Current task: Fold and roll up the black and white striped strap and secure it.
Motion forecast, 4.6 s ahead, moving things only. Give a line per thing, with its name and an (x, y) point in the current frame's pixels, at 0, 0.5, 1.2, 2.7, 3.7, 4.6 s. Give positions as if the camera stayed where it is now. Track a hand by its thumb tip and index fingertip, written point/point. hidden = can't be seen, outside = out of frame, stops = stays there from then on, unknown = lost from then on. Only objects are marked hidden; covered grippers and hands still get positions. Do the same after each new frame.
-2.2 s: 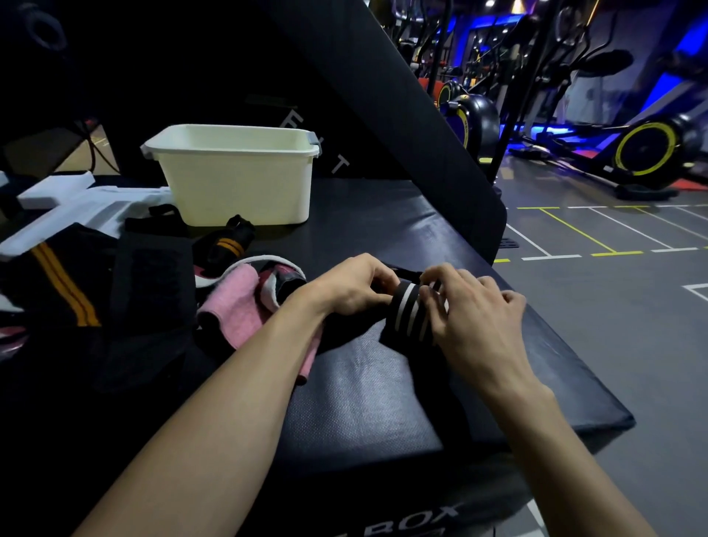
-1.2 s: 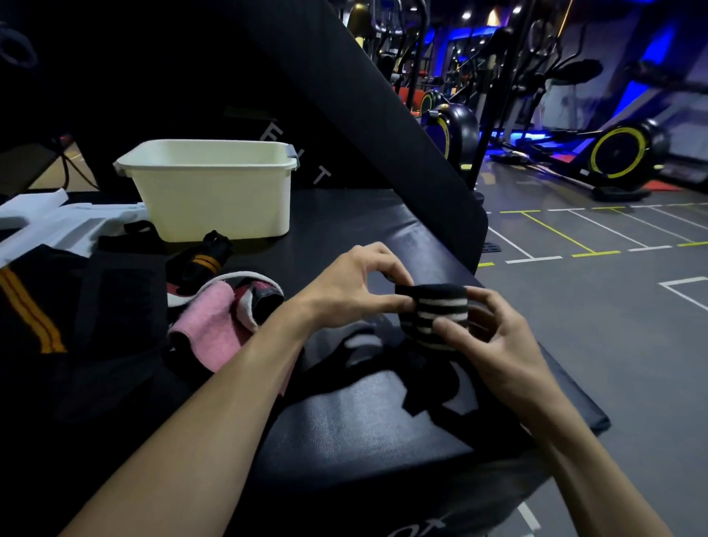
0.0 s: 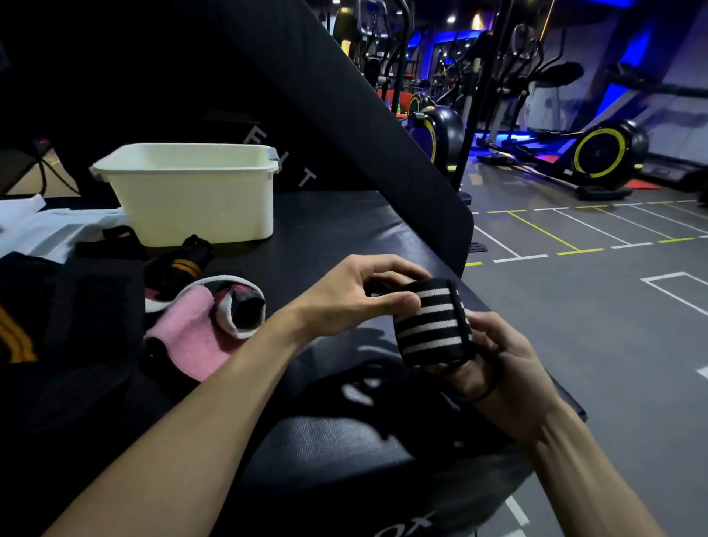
black and white striped strap: (430, 323) (409, 315) (445, 308) (425, 301) (419, 318) (435, 308)
left hand: (412, 301)/(421, 279) (419, 301)/(406, 279) (410, 276)/(399, 277) (404, 262)/(396, 276) (400, 282)/(402, 284) (393, 265)/(405, 281)
right hand: (466, 318)/(419, 306) (430, 321)/(434, 316) (429, 320)/(461, 300) (459, 298)/(449, 296) (409, 351)/(420, 300) (467, 294)/(429, 299)

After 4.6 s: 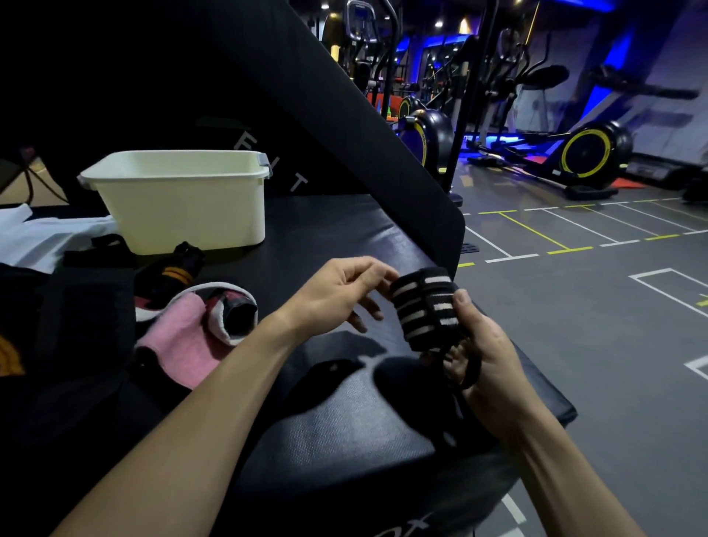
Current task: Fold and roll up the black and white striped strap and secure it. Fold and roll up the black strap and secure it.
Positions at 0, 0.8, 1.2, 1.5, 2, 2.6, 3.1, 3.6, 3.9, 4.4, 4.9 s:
black and white striped strap: (426, 310) (397, 276) (392, 278) (401, 270) (421, 305) (414, 325) (393, 281) (352, 291) (286, 289) (212, 233) (211, 245)
black strap: (84, 348) (84, 348) (84, 348) (84, 348) (84, 348) (84, 348) (84, 348) (84, 348) (84, 348) (84, 348) (50, 365)
left hand: (384, 268)/(396, 284) (401, 279)/(388, 242) (400, 281)/(381, 250) (395, 254)/(400, 267) (409, 277)/(433, 295) (412, 282)/(427, 314) (399, 286)/(396, 248) (343, 309)/(346, 244) (129, 301)/(124, 261) (66, 335)/(46, 286) (69, 292)/(54, 243)
right hand: (457, 296)/(420, 301) (434, 305)/(446, 305) (466, 293)/(462, 296) (453, 290)/(439, 301) (441, 300)/(433, 303) (435, 311)/(433, 322) (453, 278)/(430, 276) (391, 299)/(386, 280) (305, 288)/(328, 269) (207, 232)/(206, 212) (144, 228)/(151, 225)

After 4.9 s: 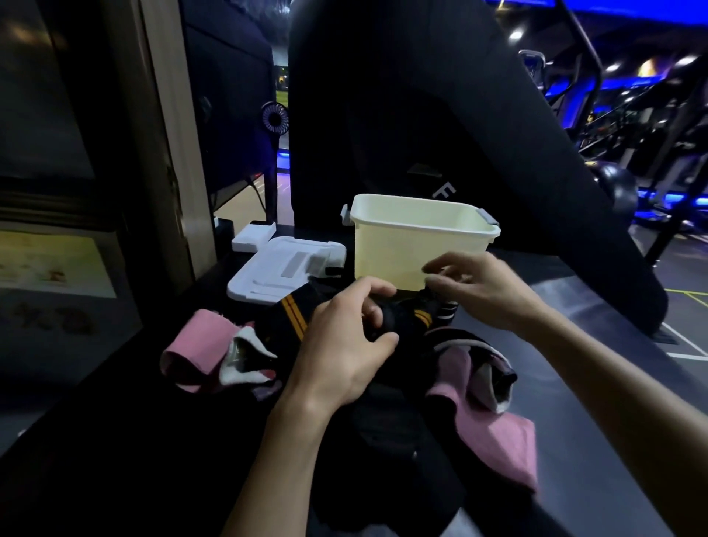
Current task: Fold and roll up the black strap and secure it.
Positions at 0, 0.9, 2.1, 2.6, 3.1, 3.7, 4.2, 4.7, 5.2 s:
black strap: (382, 393) (679, 343) (618, 452) (637, 464) (660, 433) (656, 453) (647, 443) (656, 459) (656, 459)
left hand: (395, 331)/(396, 289) (672, 399)/(637, 329) (598, 485)/(565, 506) (614, 483)/(587, 487) (682, 475)/(700, 467) outside outside/(649, 499) (500, 390)/(512, 381) (326, 368)/(320, 343)
right hand: (428, 279)/(426, 275) (705, 289)/(680, 288) (582, 384)/(604, 405) (551, 391)/(618, 404) (631, 363)/(597, 287) (582, 378)/(577, 357) (545, 377)/(560, 363) (489, 328)/(490, 323) (362, 371)/(372, 361)

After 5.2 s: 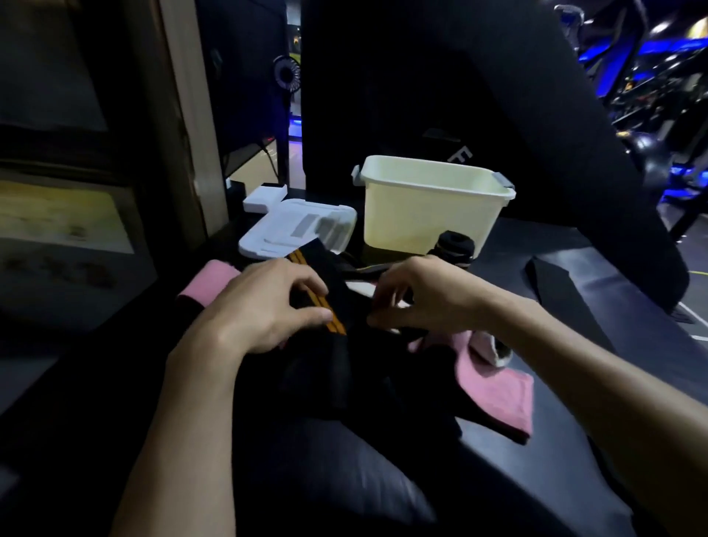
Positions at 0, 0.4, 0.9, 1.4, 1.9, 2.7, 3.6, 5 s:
black strap: (360, 382) (349, 391) (519, 372) outside (686, 361) (628, 257) (577, 308) (636, 362)
left hand: (332, 315)/(327, 293) (348, 338)/(338, 333) (468, 321)/(459, 306) (550, 343)/(553, 298) (529, 282)/(516, 248) (565, 290)/(582, 288) (597, 273)/(596, 295) (656, 442)/(609, 390)
right hand: (367, 320)/(377, 312) (380, 402)/(392, 370) (520, 325)/(514, 339) outside/(692, 283) (656, 329)/(647, 309) (638, 230)/(620, 246) (616, 293)/(617, 289) (671, 444)/outside

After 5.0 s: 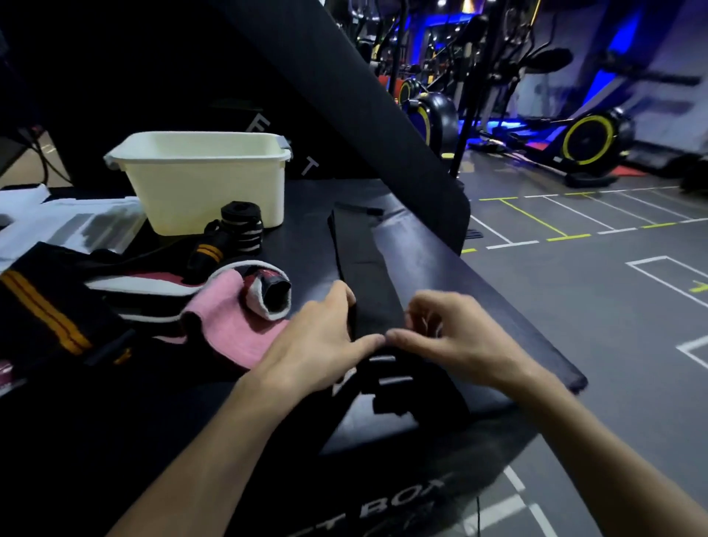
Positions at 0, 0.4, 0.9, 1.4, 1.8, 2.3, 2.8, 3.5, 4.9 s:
black strap: (368, 290) (368, 290) (385, 316) (382, 308) (381, 302) (380, 302) (383, 305) (410, 348) (388, 320)
black strap: (370, 279) (378, 296) (383, 305) (380, 299) (379, 294) (379, 294) (381, 297) (405, 338) (388, 313)
left hand: (383, 337)/(354, 308) (385, 374)/(400, 349) (398, 367)/(406, 375) (391, 366)/(399, 363) (397, 368)/(402, 360) (397, 369)/(402, 356) (410, 380)/(420, 366) (417, 317)/(418, 316) (364, 273)/(340, 280)
right hand: (388, 334)/(422, 336) (410, 406)/(425, 394) (415, 426)/(414, 413) (415, 402)/(432, 403) (419, 380)/(436, 377) (412, 374)/(416, 357) (423, 377)/(430, 359) (431, 420)/(436, 416) (432, 433)/(438, 427)

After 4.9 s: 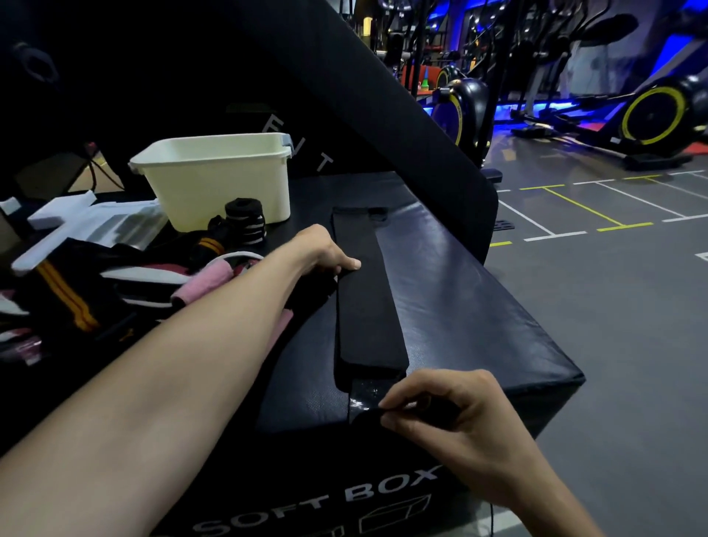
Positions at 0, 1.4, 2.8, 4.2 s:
black strap: (367, 308) (334, 308) (333, 302) (334, 295)
black strap: (368, 301) (334, 301) (334, 295) (333, 288)
left hand: (359, 264)/(334, 271) (361, 397)/(356, 390) (365, 393)/(357, 391) (361, 362)/(346, 364)
right hand: (386, 418)/(389, 411) (379, 403)/(378, 391) (371, 404)/(379, 398) (370, 385)/(376, 374)

